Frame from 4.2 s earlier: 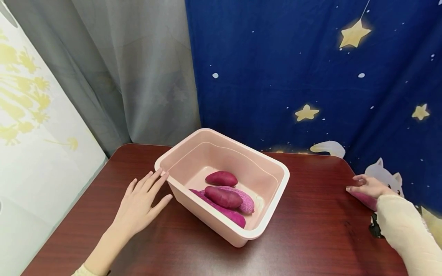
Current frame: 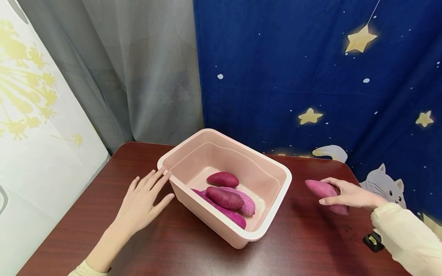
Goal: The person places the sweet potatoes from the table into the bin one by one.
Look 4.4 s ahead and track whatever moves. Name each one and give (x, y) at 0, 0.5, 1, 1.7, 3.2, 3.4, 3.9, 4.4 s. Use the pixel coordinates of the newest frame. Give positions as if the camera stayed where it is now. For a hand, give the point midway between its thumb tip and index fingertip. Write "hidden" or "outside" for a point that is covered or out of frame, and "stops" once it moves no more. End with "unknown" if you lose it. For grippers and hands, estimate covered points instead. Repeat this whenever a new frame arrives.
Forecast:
pinkish-purple sweet potato: (327, 196) (331, 199) (337, 198) (339, 185) (283, 154) (270, 150) (243, 144) (230, 151)
right hand: (317, 192) (319, 195) (323, 194) (323, 183) (269, 154) (258, 150) (235, 145) (220, 149)

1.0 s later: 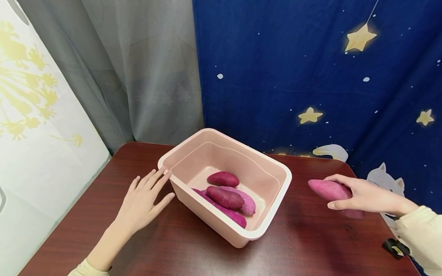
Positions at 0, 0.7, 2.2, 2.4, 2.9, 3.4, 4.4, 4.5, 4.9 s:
pinkish-purple sweet potato: (335, 196) (337, 183) (279, 152) (266, 148) (238, 141) (226, 149) (221, 168) (221, 170) (222, 178)
right hand: (323, 193) (323, 182) (268, 153) (257, 149) (235, 145) (220, 149) (215, 171) (215, 173) (216, 181)

